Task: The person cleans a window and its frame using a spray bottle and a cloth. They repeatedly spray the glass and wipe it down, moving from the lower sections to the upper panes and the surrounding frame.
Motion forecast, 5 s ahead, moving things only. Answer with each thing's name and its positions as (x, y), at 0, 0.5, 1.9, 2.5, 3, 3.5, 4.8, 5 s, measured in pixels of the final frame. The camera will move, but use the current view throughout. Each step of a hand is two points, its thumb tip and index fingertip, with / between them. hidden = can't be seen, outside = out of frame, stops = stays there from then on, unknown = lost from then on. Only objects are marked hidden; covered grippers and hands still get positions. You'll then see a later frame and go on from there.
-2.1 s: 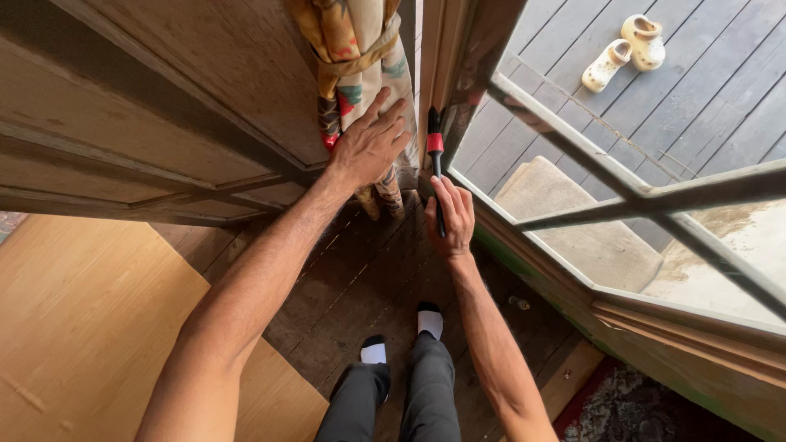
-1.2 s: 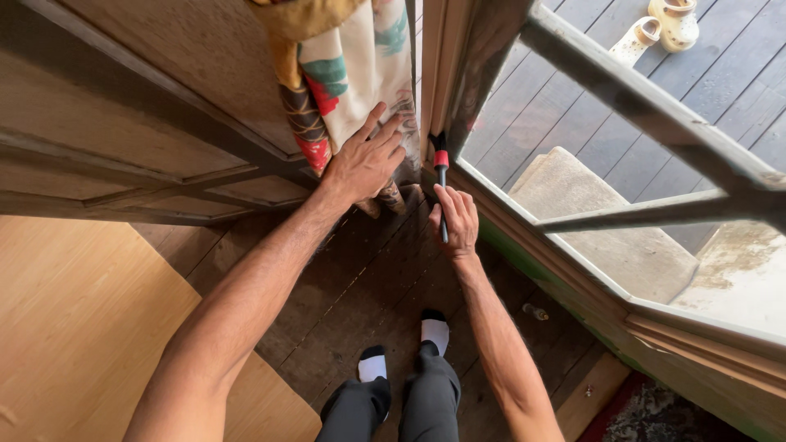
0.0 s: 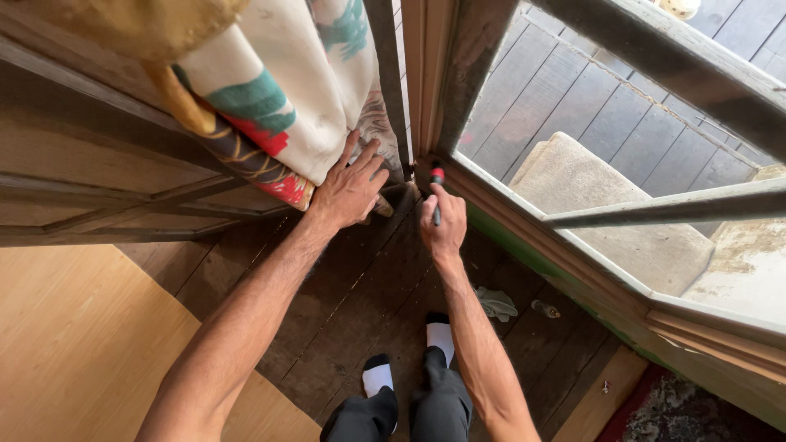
black brush with red band: (437, 192) (435, 200) outside outside (605, 404) (567, 388) (537, 393) (537, 393)
light blue-green cloth: (496, 303) (496, 303) (496, 303) (496, 303) (496, 303) (510, 388) (486, 383) (492, 388)
clear spray bottle with gold nozzle: (545, 309) (545, 309) (545, 309) (545, 309) (545, 309) (545, 309) (532, 382) (531, 381)
floral patterned curtain: (289, 104) (283, 104) (375, 256) stops
left hand: (376, 193)/(377, 178) (377, 199)/(377, 185) outside/(388, 418) outside/(487, 431) (513, 378)/(528, 358) (499, 362)/(525, 352) (495, 350)/(505, 340) (504, 350)/(510, 336)
right hand: (433, 196)/(435, 183) (437, 205)/(434, 195) outside/(441, 438) outside/(553, 438) (557, 395)/(587, 395) (527, 387)/(552, 382) (532, 343)/(548, 337) (541, 339)/(559, 334)

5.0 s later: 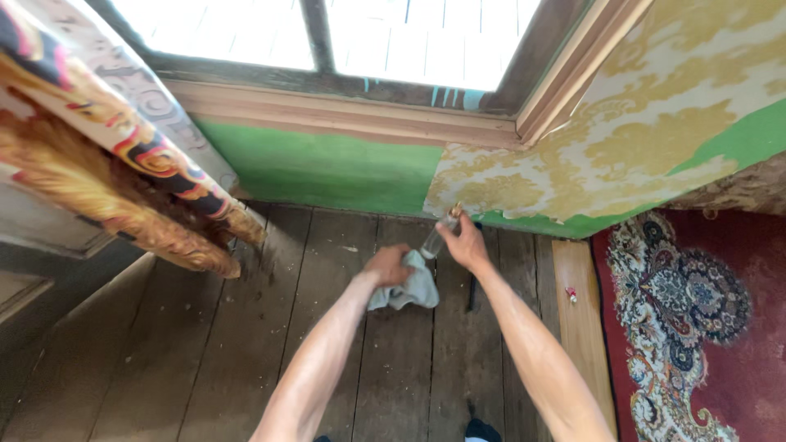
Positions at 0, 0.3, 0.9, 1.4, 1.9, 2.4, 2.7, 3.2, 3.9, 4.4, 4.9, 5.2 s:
light blue-green cloth: (407, 284) (404, 242) (399, 197) (373, 182) (363, 176) (344, 162) (332, 160) (282, 110) (320, 91) (464, 55) (460, 118) (427, 87)
clear spray bottle with gold nozzle: (441, 232) (455, 196) (464, 202) (474, 183) (476, 153) (460, 161) (438, 157) (464, 152) (543, 143) (576, 155) (558, 173) (552, 174)
left hand: (412, 270)/(410, 253) (407, 212)/(408, 207) (372, 152)/(399, 166) (352, 159)/(356, 140) (346, 160)/(341, 152) (318, 137)/(323, 130) (276, 124)/(299, 118) (278, 118)/(273, 115) (339, 77)/(297, 62) (494, 101)/(535, 58) (468, 148)/(502, 138) (447, 117)/(474, 84)
right hand: (439, 226)/(452, 211) (460, 181)/(455, 162) (486, 148)/(450, 166) (476, 120)/(463, 165) (450, 123)/(466, 142) (404, 143)/(439, 147) (378, 140)/(419, 151) (415, 120)/(444, 139) (537, 103)/(522, 134) (576, 117)/(547, 151) (562, 139)/(540, 179) (551, 138)/(536, 178)

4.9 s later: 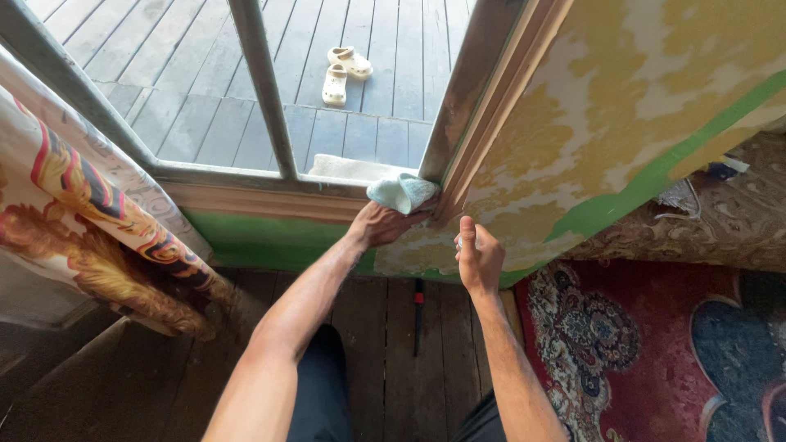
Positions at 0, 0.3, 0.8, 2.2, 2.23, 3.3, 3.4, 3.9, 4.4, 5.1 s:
light blue-green cloth: (403, 193) (374, 170) (338, 195) (434, 121) (432, 125) (298, 160) (322, 162) (408, 117) (433, 110) (446, 113)
clear spray bottle with gold nozzle: (464, 247) (461, 248) (456, 254) (466, 214) (463, 213) (435, 213) (439, 214) (455, 212) (471, 218) (470, 210)
left hand: (409, 218)/(435, 211) (390, 195)/(409, 171) (388, 191)/(356, 177) (448, 160)/(484, 137) (446, 171)/(478, 144) (337, 143)/(287, 140) (361, 146)/(310, 145) (453, 156)/(461, 118) (443, 150)/(483, 129) (450, 163)/(481, 111)
right hand: (468, 220)/(460, 246) (460, 219)/(458, 245) (456, 210)/(447, 239) (484, 165)/(457, 195) (483, 165)/(456, 195) (447, 167)/(425, 201) (451, 167)/(429, 200) (482, 161)/(451, 193) (493, 170)/(467, 197) (494, 159)/(464, 191)

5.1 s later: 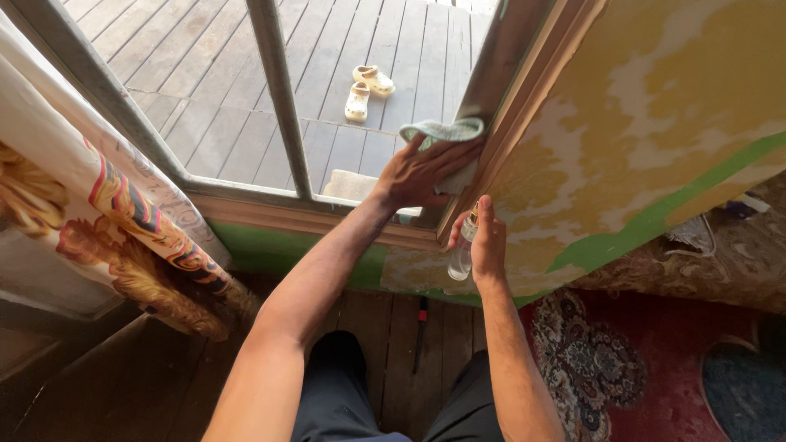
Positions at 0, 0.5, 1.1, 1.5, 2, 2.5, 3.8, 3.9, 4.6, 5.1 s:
light blue-green cloth: (447, 147) (382, 106) (325, 176) (366, 152) (428, 160) (400, 224) (377, 258) (380, 260) (422, 205) (490, 148)
clear spray bottle with gold nozzle: (464, 246) (460, 243) (411, 241) (433, 236) (450, 247) (451, 261) (456, 271) (454, 272) (463, 271) (494, 271)
left hand: (450, 195)/(479, 149) (429, 160)/(416, 96) (340, 156)/(288, 179) (420, 145)/(336, 147) (441, 211)/(458, 162) (390, 257)/(416, 228) (384, 264)/(376, 242) (389, 266)/(381, 246) (438, 223)/(412, 190) (513, 186)/(509, 140)
right hand: (489, 198)/(460, 226) (485, 197)/(457, 223) (428, 194)/(410, 224) (455, 187)/(432, 216) (485, 203)/(450, 227) (483, 216)/(451, 242) (447, 244)/(451, 262) (443, 250)/(449, 271) (469, 243)/(456, 264) (506, 231)/(487, 251)

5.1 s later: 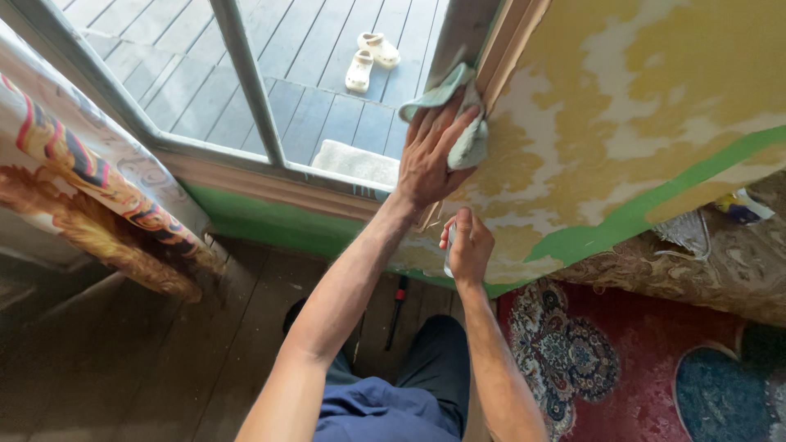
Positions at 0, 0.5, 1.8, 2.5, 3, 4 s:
light blue-green cloth: (452, 117) (412, 203) (389, 220) (366, 209) (390, 206) (334, 206)
clear spray bottle with gold nozzle: (451, 249) (451, 259) (436, 274) (426, 278) (429, 271) (343, 252)
left hand: (475, 161)/(470, 109) (427, 229)/(424, 198) (389, 248)/(408, 223) (367, 227)/(376, 205) (388, 222)/(392, 197) (331, 222)/(345, 205)
right hand: (465, 209)/(448, 228) (467, 222)/(445, 241) (452, 236)/(432, 257) (440, 240)/(421, 261) (451, 234)/(427, 255) (342, 214)/(342, 240)

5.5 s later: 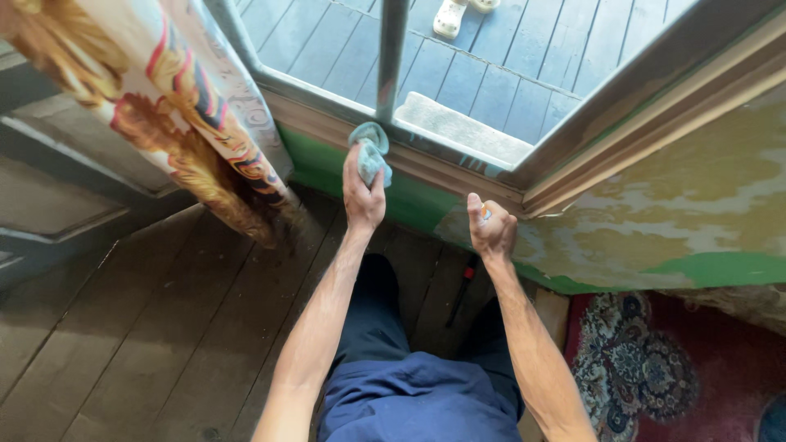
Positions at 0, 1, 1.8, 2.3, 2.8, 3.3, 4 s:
light blue-green cloth: (371, 153) (497, 205) (513, 184) (429, 125) (498, 74) (541, 145) (598, 49)
clear spray bottle with gold nozzle: (488, 220) (534, 266) (536, 263) (528, 258) (531, 255) (541, 253) (562, 228)
left hand: (380, 168)/(359, 144) (507, 229)/(519, 195) (490, 207)/(529, 191) (468, 150)/(441, 105) (539, 119)/(518, 55) (526, 184)/(564, 150) (595, 127)/(646, 51)
right hand: (471, 195)/(481, 219) (555, 226)/(527, 248) (558, 225)/(527, 245) (549, 221)/(519, 242) (560, 218)/(524, 238) (573, 216)/(538, 235) (602, 186)/(557, 204)

